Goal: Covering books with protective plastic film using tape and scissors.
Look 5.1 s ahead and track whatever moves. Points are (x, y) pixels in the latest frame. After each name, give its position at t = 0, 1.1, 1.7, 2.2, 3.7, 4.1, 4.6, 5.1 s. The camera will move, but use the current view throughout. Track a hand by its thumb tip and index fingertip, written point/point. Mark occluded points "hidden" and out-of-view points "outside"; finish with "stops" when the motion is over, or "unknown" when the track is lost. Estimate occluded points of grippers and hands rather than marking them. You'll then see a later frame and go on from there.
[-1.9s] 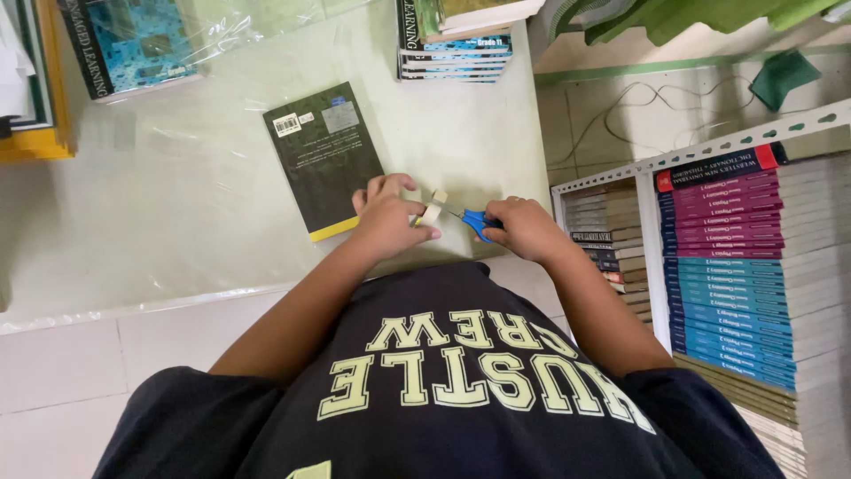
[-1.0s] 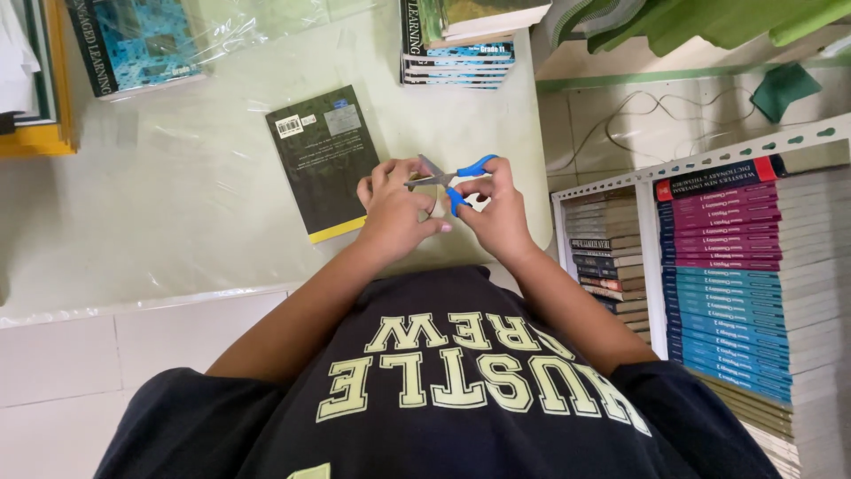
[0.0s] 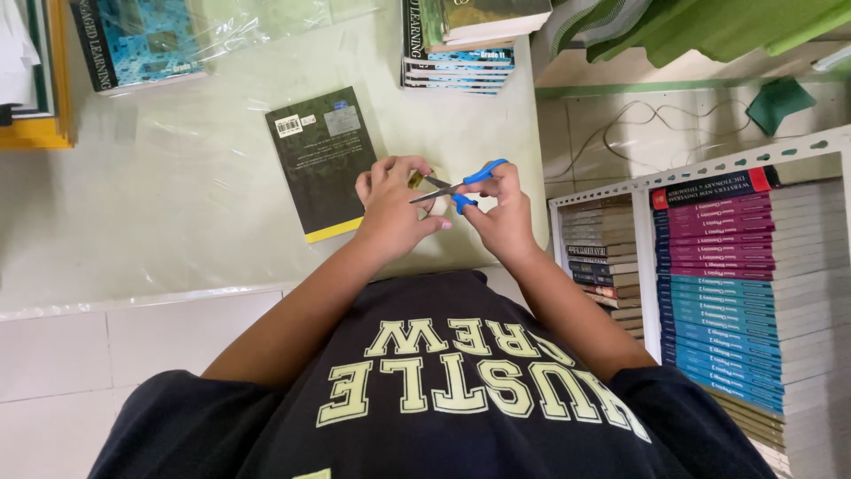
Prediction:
black paperback book in clear film: (326, 162) (326, 162) (326, 162) (326, 162) (326, 162) (326, 162) (338, 141) (362, 142)
blue-handled scissors: (457, 189) (467, 180) (448, 176) (502, 123) (510, 126) stops
roll of clear tape: (431, 193) (412, 175) (427, 191) (447, 157) (444, 94) stops
small piece of clear tape: hidden hidden hidden hidden (439, 141) (415, 155) hidden hidden
left hand: (446, 231)/(419, 222) (426, 209)/(406, 208) (441, 222)/(421, 217) (435, 203)/(424, 178) (418, 149)/(408, 107) (390, 164)/(382, 123) (412, 175)/(413, 159) (424, 175)/(424, 159)
right hand: (459, 200)/(485, 172) (460, 197)/(485, 168) (454, 192)/(475, 166) (488, 144)/(518, 120) (464, 145)/(450, 145) (430, 161)/(432, 163) (463, 199)/(460, 190) (454, 208)/(471, 179)

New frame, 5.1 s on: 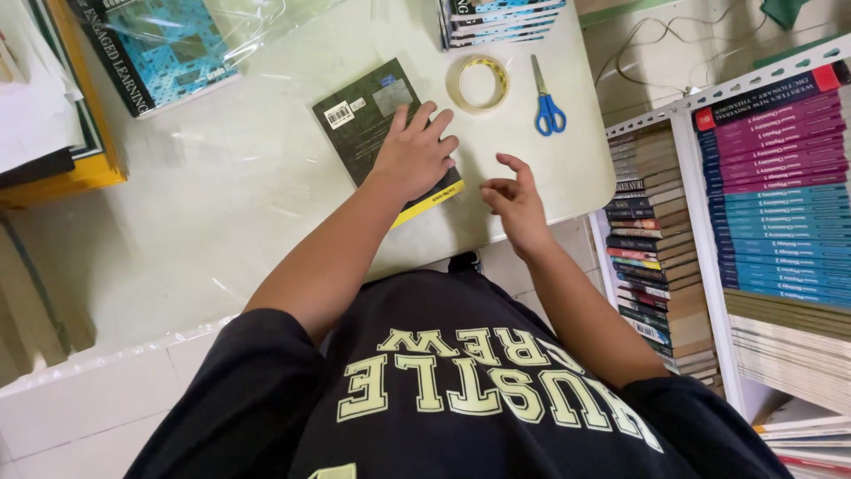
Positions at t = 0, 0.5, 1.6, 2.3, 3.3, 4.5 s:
black paperback book in clear film: (386, 144) (396, 141) (406, 140) (393, 143) (364, 152) (359, 152)
left hand: (450, 165)/(448, 148) (468, 179)/(465, 176) (455, 209)/(459, 201) (404, 225)/(376, 198) (310, 254)/(319, 252) (297, 256)/(302, 260)
right hand: (485, 193)/(499, 160) (470, 186)/(493, 148) (461, 197)/(484, 153) (424, 218)/(443, 178) (316, 247)/(306, 219) (368, 226)/(367, 209)

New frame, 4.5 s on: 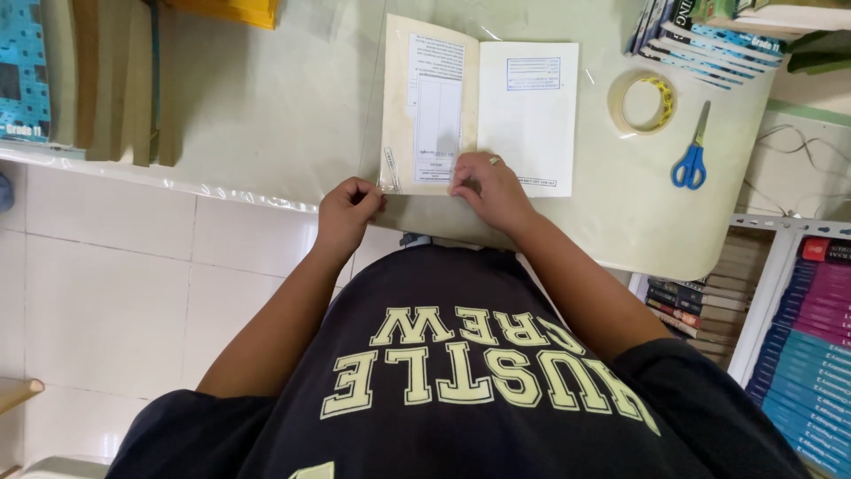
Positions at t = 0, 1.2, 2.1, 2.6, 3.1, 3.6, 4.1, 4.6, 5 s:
left hand: (378, 190)/(379, 197) (389, 188)/(406, 179) (409, 188)/(421, 184) (410, 186)/(423, 173) (416, 183)/(424, 173) (415, 183)/(424, 170) (415, 182)/(424, 171) (418, 185)/(419, 169) (414, 187)/(415, 170)
right hand: (455, 190)/(462, 174) (460, 184)/(476, 155) (459, 189)/(473, 166) (449, 203)/(454, 191) (432, 188)/(448, 189) (432, 181)/(448, 186) (434, 181)/(448, 186) (430, 182)/(454, 185) (462, 184)/(486, 167)

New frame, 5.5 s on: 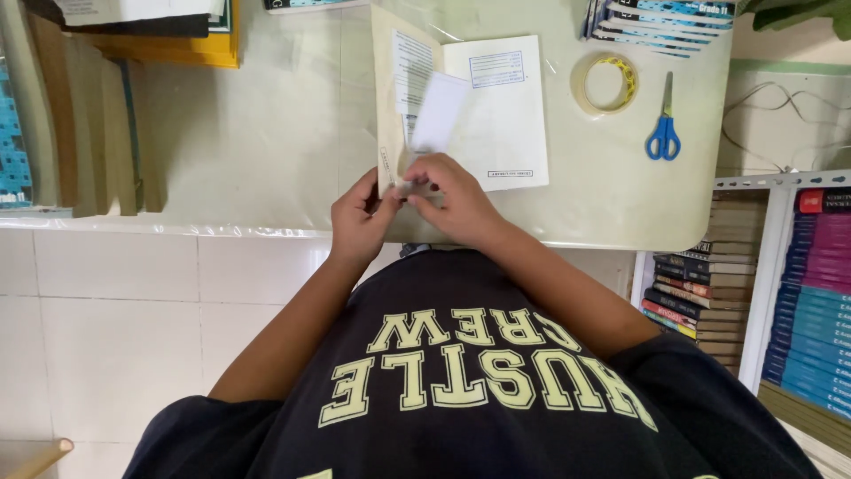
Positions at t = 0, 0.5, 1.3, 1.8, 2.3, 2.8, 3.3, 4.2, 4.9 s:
black paperback book in clear film: (452, 113) (470, 112) (479, 112) (480, 112) (496, 98) (486, 108) (457, 123) (449, 133) (472, 145)
left hand: (397, 191)/(391, 165) (424, 210)/(413, 162) (472, 216)/(499, 181) (473, 227)/(499, 185) (521, 178)/(510, 157) (407, 183)/(410, 170) (385, 170)/(381, 140) (487, 225)/(493, 251) (357, 192)/(364, 201)
right hand: (414, 198)/(413, 176) (438, 206)/(439, 175) (534, 194)/(529, 194) (537, 183)/(538, 191) (523, 176)/(526, 172) (440, 190)/(434, 161) (470, 191)/(470, 166) (511, 160)/(525, 124) (516, 229)/(503, 216)

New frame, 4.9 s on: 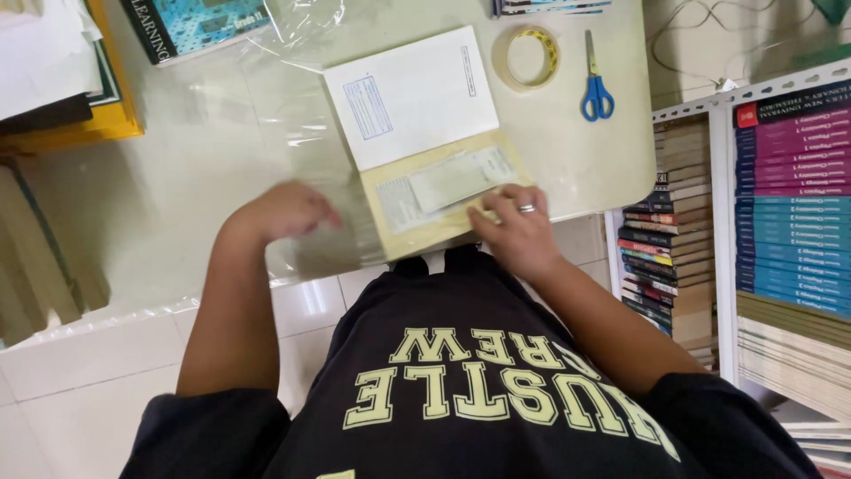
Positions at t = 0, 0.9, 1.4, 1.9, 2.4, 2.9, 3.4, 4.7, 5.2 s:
black paperback book in clear film: (428, 146) (397, 140) (408, 153) (424, 167) (415, 171) (404, 172) (399, 181) stops
left hand: (324, 214)/(334, 220) (364, 194)/(337, 157) (417, 211)/(407, 171) (489, 213)/(509, 174) (476, 217)/(495, 179) (468, 219)/(472, 167) (465, 224)/(462, 180) (468, 223)/(463, 177) (458, 216)/(462, 180)
right hand: (487, 220)/(473, 211) (501, 157)/(485, 127) (497, 206)/(503, 191) (497, 226)/(505, 224) (514, 218)/(519, 210) (487, 205)/(489, 186) (486, 216)/(490, 185) (490, 195)/(496, 193) (492, 196)/(493, 193)

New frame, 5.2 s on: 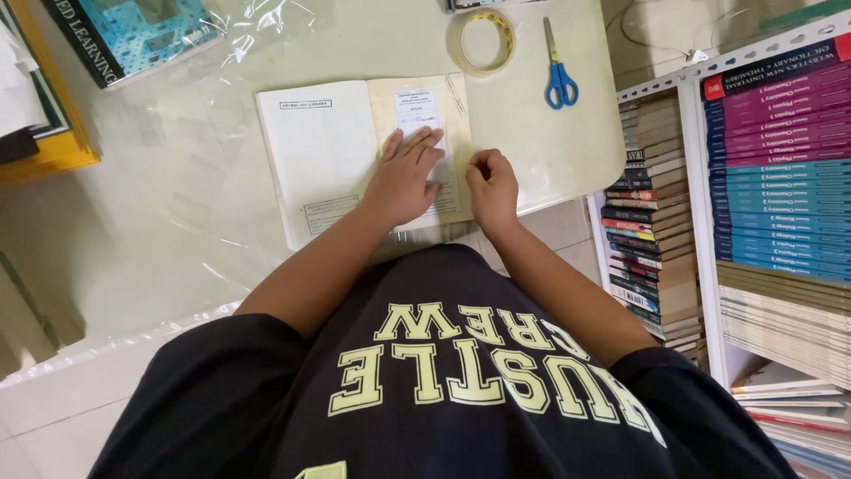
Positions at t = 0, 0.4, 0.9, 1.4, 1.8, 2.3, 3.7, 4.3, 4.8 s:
left hand: (437, 191)/(439, 153) (432, 184)/(458, 144) (431, 184)/(456, 155) (433, 182)/(461, 168) (432, 184)/(462, 170) (432, 182)/(460, 168) (384, 242)/(401, 216) (394, 238)/(409, 209) (402, 234)/(418, 208)
right hand: (471, 169)/(472, 166) (465, 173)/(464, 164) (463, 176)/(463, 165) (485, 156)/(492, 150) (475, 154)/(479, 145) (465, 144)/(466, 134) (482, 234)/(479, 209) (475, 234)/(464, 215) (476, 224)/(472, 215)

